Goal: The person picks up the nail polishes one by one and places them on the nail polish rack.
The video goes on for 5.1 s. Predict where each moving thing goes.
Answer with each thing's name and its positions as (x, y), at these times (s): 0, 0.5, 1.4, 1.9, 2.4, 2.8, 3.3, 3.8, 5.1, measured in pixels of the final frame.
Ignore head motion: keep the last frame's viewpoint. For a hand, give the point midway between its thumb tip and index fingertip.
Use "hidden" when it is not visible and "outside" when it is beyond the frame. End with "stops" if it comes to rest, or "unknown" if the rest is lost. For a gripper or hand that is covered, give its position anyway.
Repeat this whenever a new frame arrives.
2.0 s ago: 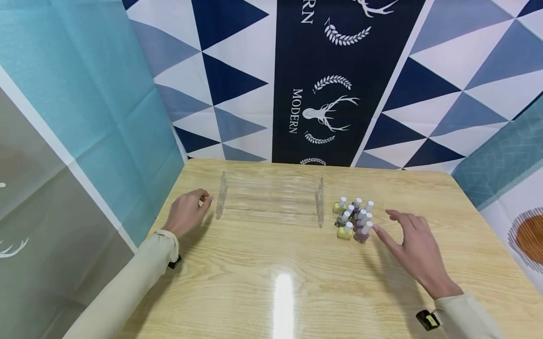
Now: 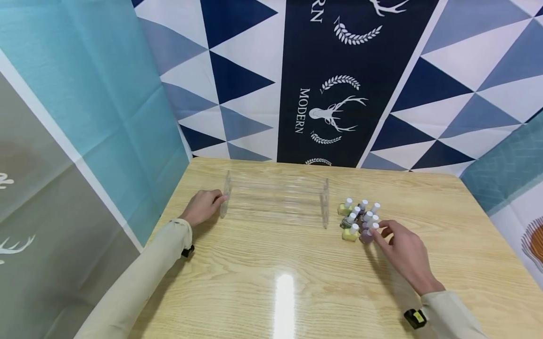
purple nail polish bottle: (368, 234) (369, 234) (371, 236) (375, 229) (372, 221) (367, 215) (356, 209) (343, 204) (302, 191)
right hand: (384, 228) (383, 229) (386, 230) (390, 224) (389, 216) (382, 210) (370, 205) (356, 198) (315, 185)

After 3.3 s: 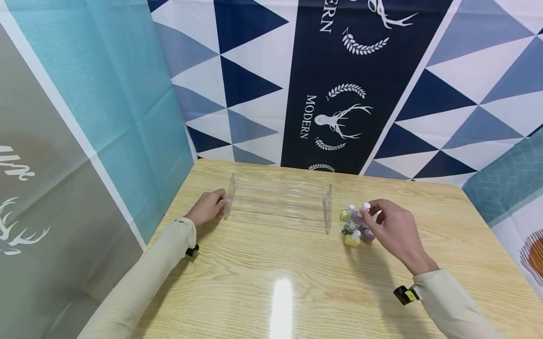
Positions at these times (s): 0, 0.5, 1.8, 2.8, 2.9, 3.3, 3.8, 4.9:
purple nail polish bottle: (359, 215) (347, 209) (306, 195) (283, 190) (280, 190) (272, 188) (259, 182) (242, 173)
right hand: (373, 211) (360, 204) (319, 189) (295, 183) (292, 182) (283, 180) (270, 175) (251, 166)

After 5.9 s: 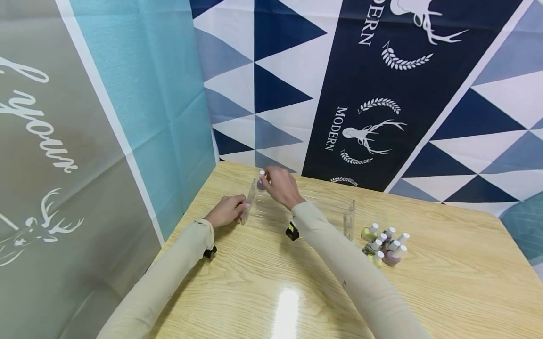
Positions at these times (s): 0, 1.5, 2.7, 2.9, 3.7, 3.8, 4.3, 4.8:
right hand: (271, 176) (311, 187) (358, 216) (367, 223) (390, 238) (392, 239) (409, 249) (406, 254)

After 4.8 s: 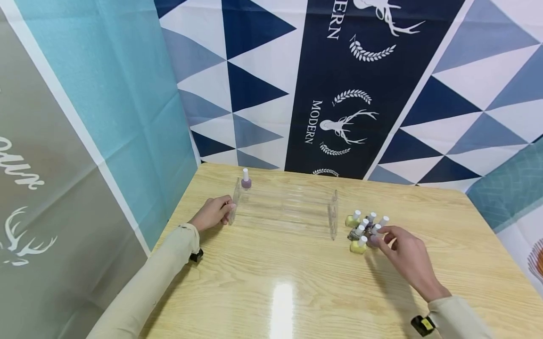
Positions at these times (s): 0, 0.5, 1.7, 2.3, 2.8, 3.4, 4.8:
yellow nail polish bottle: (358, 246) (358, 246) (356, 245) (356, 238) (354, 235) (346, 223) (321, 198)
right hand: (384, 236) (372, 241) (371, 241) (370, 235) (367, 230) (359, 220) (333, 192)

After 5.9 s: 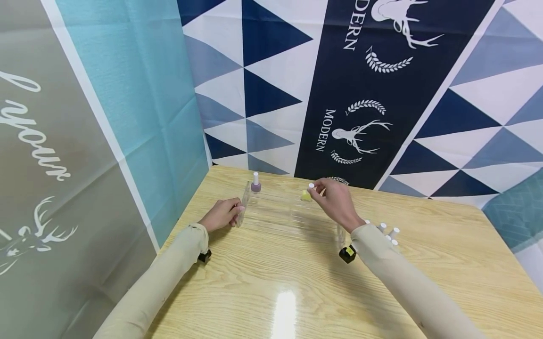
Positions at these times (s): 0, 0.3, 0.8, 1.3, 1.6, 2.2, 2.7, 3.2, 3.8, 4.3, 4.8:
yellow nail polish bottle: (307, 194) (302, 191) (296, 190) (290, 190) stops
right hand: (319, 189) (314, 186) (307, 184) (302, 184) (300, 184) (300, 185) (300, 186) (302, 186) (321, 192) (339, 203) (358, 218)

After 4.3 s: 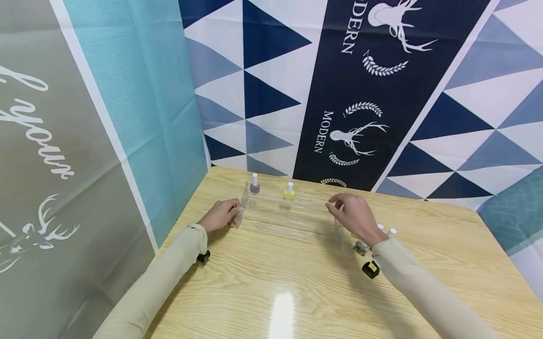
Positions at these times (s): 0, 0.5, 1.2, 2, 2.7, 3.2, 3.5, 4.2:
right hand: (337, 203) (355, 218) (380, 236) (397, 243) (402, 247) stops

